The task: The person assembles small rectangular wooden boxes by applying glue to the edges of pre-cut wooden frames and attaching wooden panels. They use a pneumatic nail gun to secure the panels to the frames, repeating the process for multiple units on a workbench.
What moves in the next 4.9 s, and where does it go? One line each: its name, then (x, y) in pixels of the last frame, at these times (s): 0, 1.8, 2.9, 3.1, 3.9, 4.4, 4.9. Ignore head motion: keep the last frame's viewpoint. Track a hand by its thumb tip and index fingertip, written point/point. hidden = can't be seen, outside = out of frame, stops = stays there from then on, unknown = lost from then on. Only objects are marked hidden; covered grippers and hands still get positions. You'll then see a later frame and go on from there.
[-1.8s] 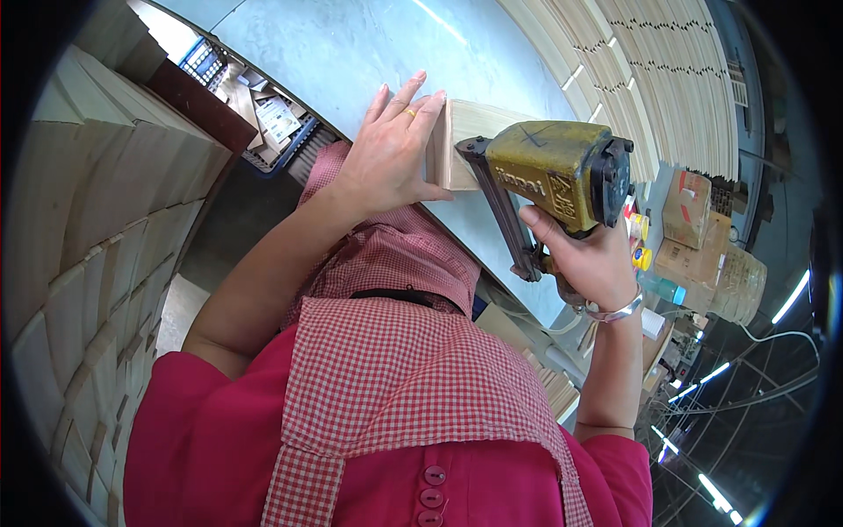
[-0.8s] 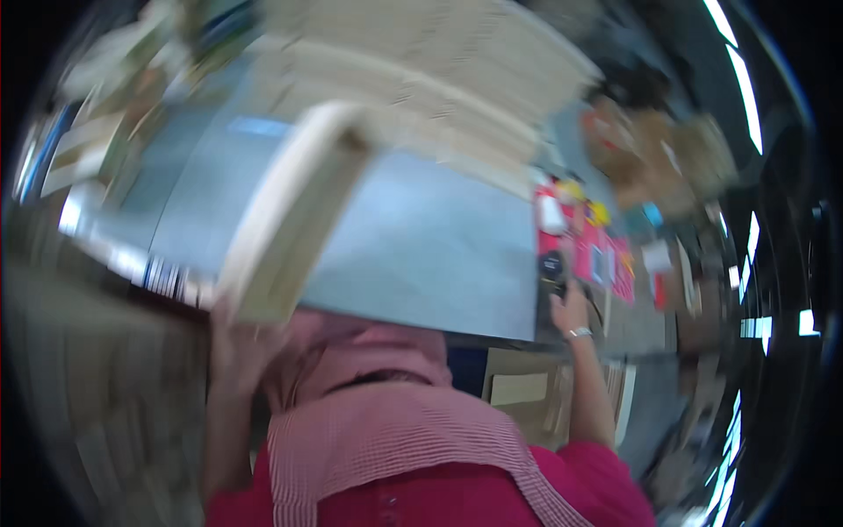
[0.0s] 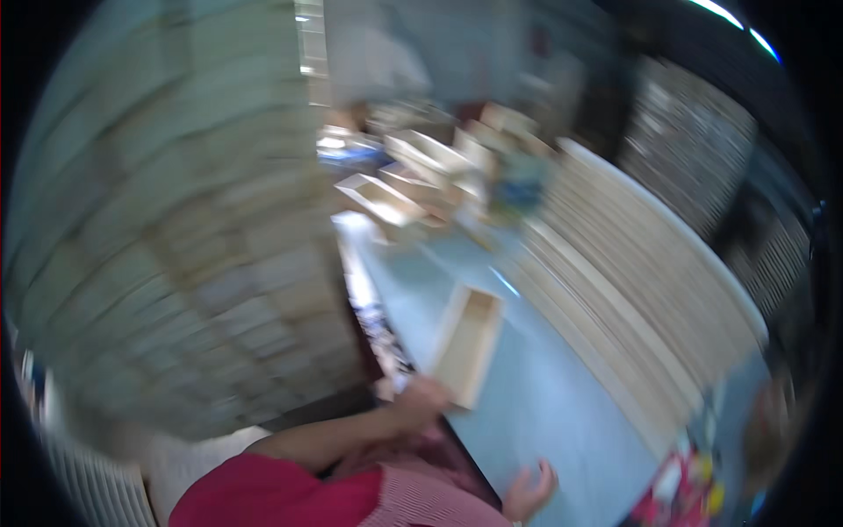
rectangular wooden box frame: hidden (582, 357) (537, 404) (536, 414) stops
left hand: (441, 410)/(444, 400) (445, 215)/(440, 175) (499, 357)/(498, 357) (507, 365)/(504, 370) (472, 418)/(508, 375) (470, 406)/(507, 374) (477, 414)/(508, 378)
right hand: (523, 469)/(538, 461) (627, 436)/(641, 417) (535, 452)/(546, 443) (516, 438)/(535, 431) (512, 436)/(530, 436) (476, 403)/(490, 414) (470, 425)/(480, 403)

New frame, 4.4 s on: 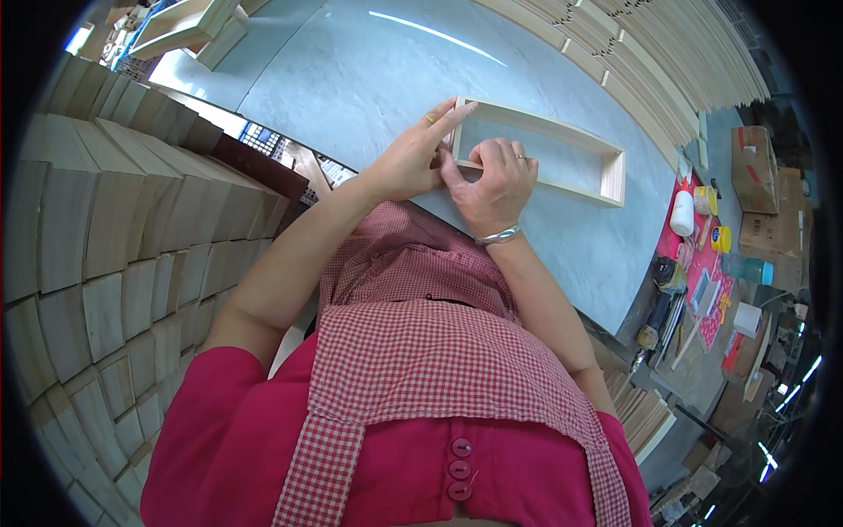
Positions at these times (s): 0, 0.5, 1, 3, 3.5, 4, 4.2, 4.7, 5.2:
rectangular wooden box frame: (540, 153) (538, 152) (539, 151) (538, 92) (610, 108) (626, 138) (624, 140) (618, 140) (584, 64)
yellow pneumatic nail gun: (666, 292) (666, 292) (666, 292) hidden (675, 331) (605, 304) (604, 303) (601, 300) (678, 303)
left hand: (440, 163)/(474, 104) (453, 170)/(478, 109) (447, 170)/(478, 108) (476, 140)/(470, 83) (534, 150)/(503, 56) (533, 181)/(524, 73) (527, 181)/(525, 75) (521, 184)/(520, 79) (515, 65)/outside
right hand: (447, 157)/(475, 166) (453, 189)/(456, 157) (460, 182)/(460, 164) unknown

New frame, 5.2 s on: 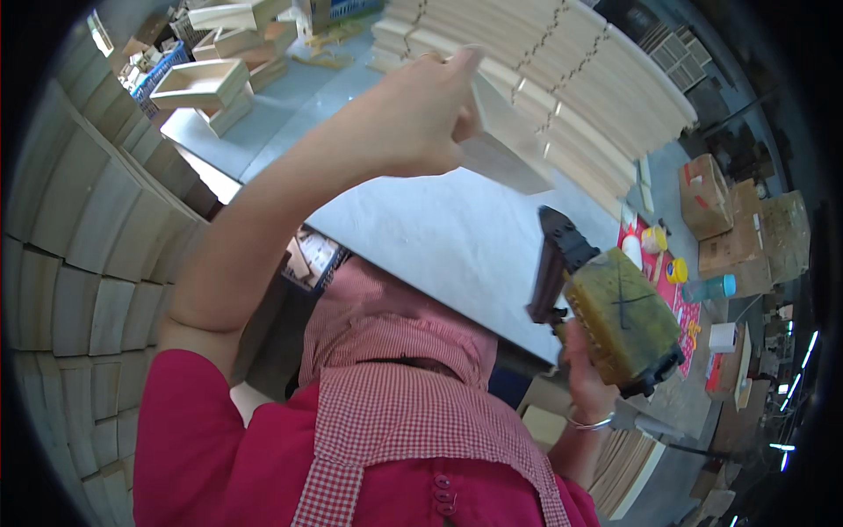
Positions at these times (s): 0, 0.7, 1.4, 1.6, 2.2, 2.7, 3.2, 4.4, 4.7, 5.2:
rectangular wooden box frame: (501, 138) (493, 129) (491, 132) (492, 132) (493, 131) (418, 142) (364, 182) (457, 149) stops
yellow pneumatic nail gun: (614, 311) (671, 89) (622, 55) (620, 55) (670, 140) (629, 313) (620, 321) (639, 79) (618, 63) (595, 57)
left hand: (451, 147)/(470, 73) (512, 118)/(525, 60) (517, 124)/(525, 67) (517, 124)/(526, 67) (508, 123)/(522, 59) (391, 195)/(290, 79) (147, 210)/(163, 90) (489, 143)/(501, 74) (492, 150)/(497, 74) (493, 150)/(497, 74)
right hand: (562, 328)/(572, 319) (649, 144)/(661, 96) (610, 104)/(614, 68) (611, 104)/(616, 72) (656, 171)/(673, 133) (628, 341)/(646, 323) (619, 343)/(638, 327) (635, 150)/(648, 103) (618, 129)/(627, 82) (599, 128)/(612, 93)

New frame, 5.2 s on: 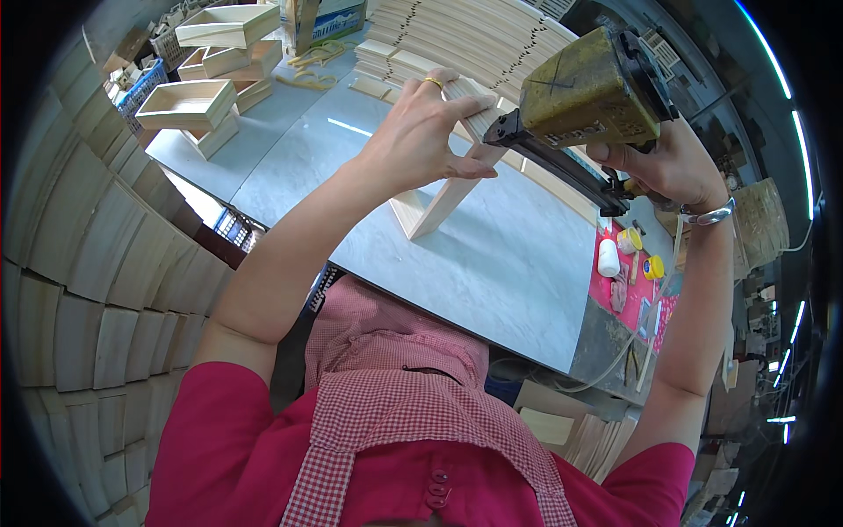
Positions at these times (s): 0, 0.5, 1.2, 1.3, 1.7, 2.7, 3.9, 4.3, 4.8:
rectangular wooden box frame: (448, 174) (445, 174) (469, 172) (471, 199) (388, 222) (395, 218) (380, 213) (389, 194) (385, 193)
yellow pneumatic nail gun: (587, 100) (612, 118) (606, 323) (604, 323) (619, 327) (606, 328) (606, 320) (619, 308) (558, 241)
left hand: (485, 173)/(489, 102) (480, 174)/(482, 99) (394, 130)/(407, 70) (363, 131)/(397, 79) (349, 127)/(401, 107) (443, 174)/(455, 160) (408, 234)/(428, 199) (438, 255)/(437, 189) (444, 248)/(431, 198)
right hand: (584, 154)/(594, 120) (606, 173)/(616, 114) (603, 348)/(621, 329) (600, 347)/(620, 328) (586, 301)/(592, 291) (596, 348)/(617, 341) (597, 341)/(617, 329) (610, 334)/(618, 335) (557, 268)/(565, 241)

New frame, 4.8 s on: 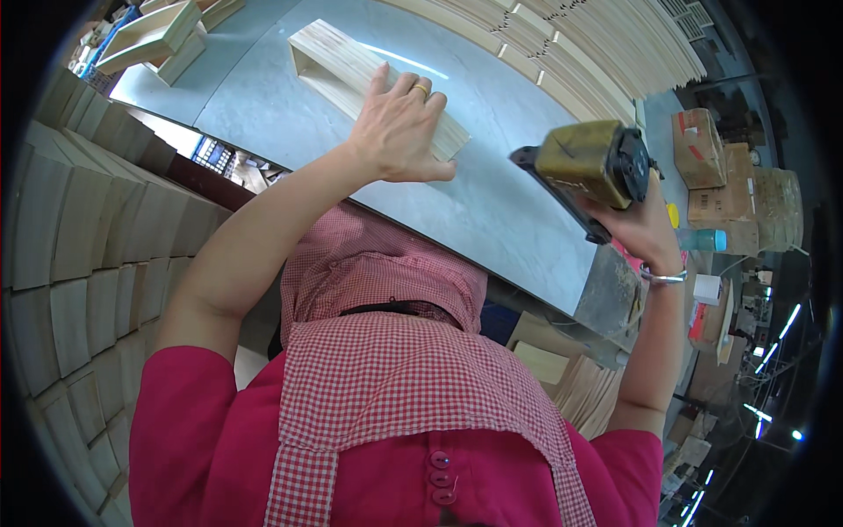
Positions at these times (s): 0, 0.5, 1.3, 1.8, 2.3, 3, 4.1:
rectangular wooden box frame: (371, 95) (371, 88) (371, 89) (372, 87) (368, 90) (381, 113) (384, 113)
yellow pneumatic nail gun: (587, 167) (563, 128) (540, 124) (543, 130) (614, 190) (614, 262) (614, 268)
left hand: (443, 161)/(430, 101) (457, 152)/(434, 123) (453, 152)/(432, 120) (454, 154)/(432, 120) (447, 171)/(434, 114) (421, 214)/(432, 157) (398, 192)/(390, 156)
right hand: (581, 200)/(593, 169) (556, 172)/(565, 131) (539, 173)/(542, 132) (533, 170)/(543, 143) (598, 219)/(615, 199) (608, 277)/(630, 268) (421, 202)/(461, 132)

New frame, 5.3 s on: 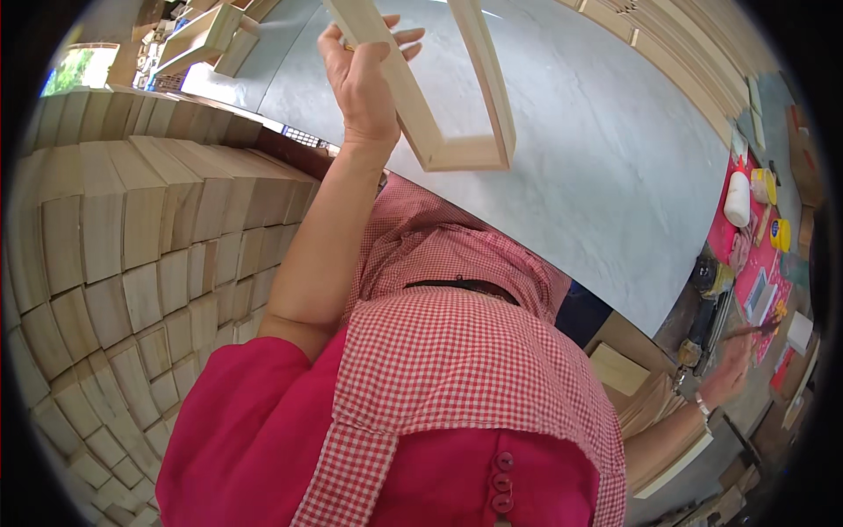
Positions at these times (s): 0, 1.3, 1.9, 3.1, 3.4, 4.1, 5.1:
rectangular wooden box frame: (424, 59) (414, 48) (420, 49) (416, 49) (397, 46) stops
pliers: (746, 331) (459, 150) (460, 152) (454, 153) (482, 128) (457, 156) (462, 155)
left hand: (378, 41)/(374, 23) (420, 99)/(402, 42) (420, 94)/(423, 59) (423, 93)/(401, 40) (410, 80)/(405, 53) (412, 78)/(387, 41) (406, 77)/(408, 57)
right hand: (743, 351)/(744, 329) (493, 191)/(482, 146) (493, 199)/(486, 147) (477, 190)/(482, 170) (479, 159)/(484, 151) (489, 195)/(494, 174) (487, 192)/(497, 173)

